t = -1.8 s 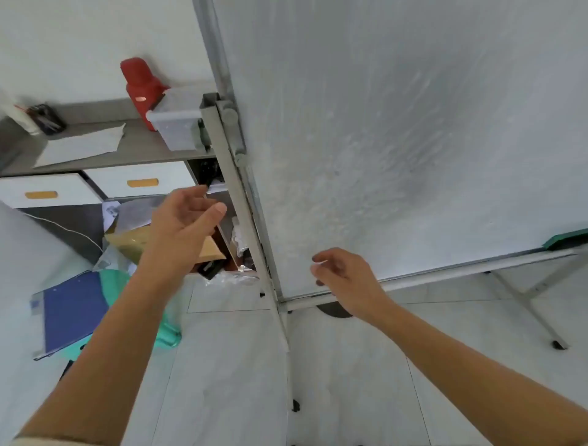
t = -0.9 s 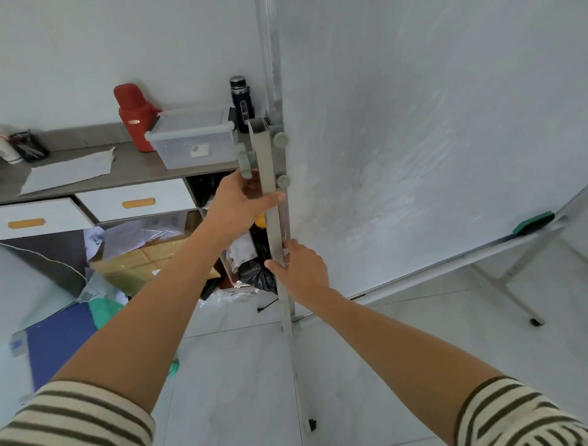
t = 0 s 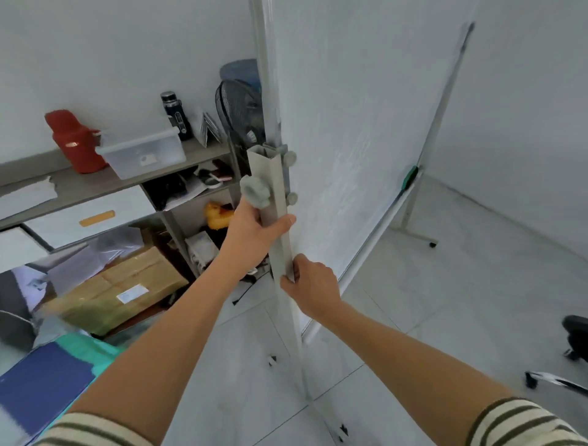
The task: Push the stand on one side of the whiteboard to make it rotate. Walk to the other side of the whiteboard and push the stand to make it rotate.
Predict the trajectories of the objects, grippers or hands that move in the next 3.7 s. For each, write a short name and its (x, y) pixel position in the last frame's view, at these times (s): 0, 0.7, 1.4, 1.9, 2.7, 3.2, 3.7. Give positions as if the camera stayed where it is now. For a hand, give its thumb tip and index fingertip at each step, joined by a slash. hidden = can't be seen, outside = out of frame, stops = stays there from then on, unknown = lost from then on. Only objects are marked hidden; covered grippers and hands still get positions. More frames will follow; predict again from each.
whiteboard on a wheeled stand: (354, 133) (306, 228) outside hidden hidden hidden hidden
left hand: (294, 216)/(280, 198) outside unknown
right hand: (282, 275)/(296, 276) outside unknown

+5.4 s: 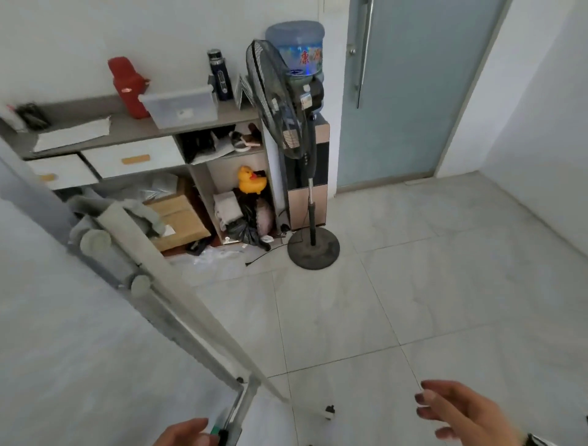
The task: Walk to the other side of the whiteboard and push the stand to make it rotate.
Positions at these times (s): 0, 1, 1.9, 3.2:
whiteboard on a wheeled stand: (83, 340) (83, 340) outside hidden

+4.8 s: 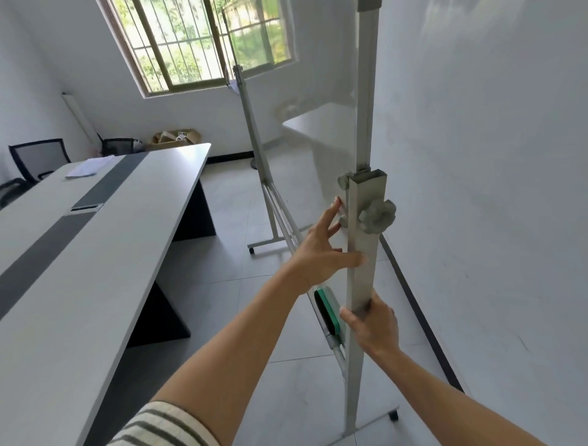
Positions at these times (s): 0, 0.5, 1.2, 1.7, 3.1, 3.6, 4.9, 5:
whiteboard on a wheeled stand: (308, 138) (289, 96) (291, 72) (290, 62) (265, 50) (263, 51) (261, 65) (261, 65)
left hand: (368, 260)/(343, 199) (328, 162)/(320, 154) (326, 109)/(319, 110) (323, 90)/(318, 91) (305, 67)/(301, 68) (300, 61)/(296, 63) (279, 84)/(278, 85) (275, 90)/(275, 91)
right hand: (338, 308)/(357, 292) (315, 211)/(324, 202) (320, 150)/(323, 145) (318, 125)/(319, 123) (301, 94)/(301, 93) (297, 87)/(297, 86) (296, 95)/(296, 98) (295, 97)/(295, 100)

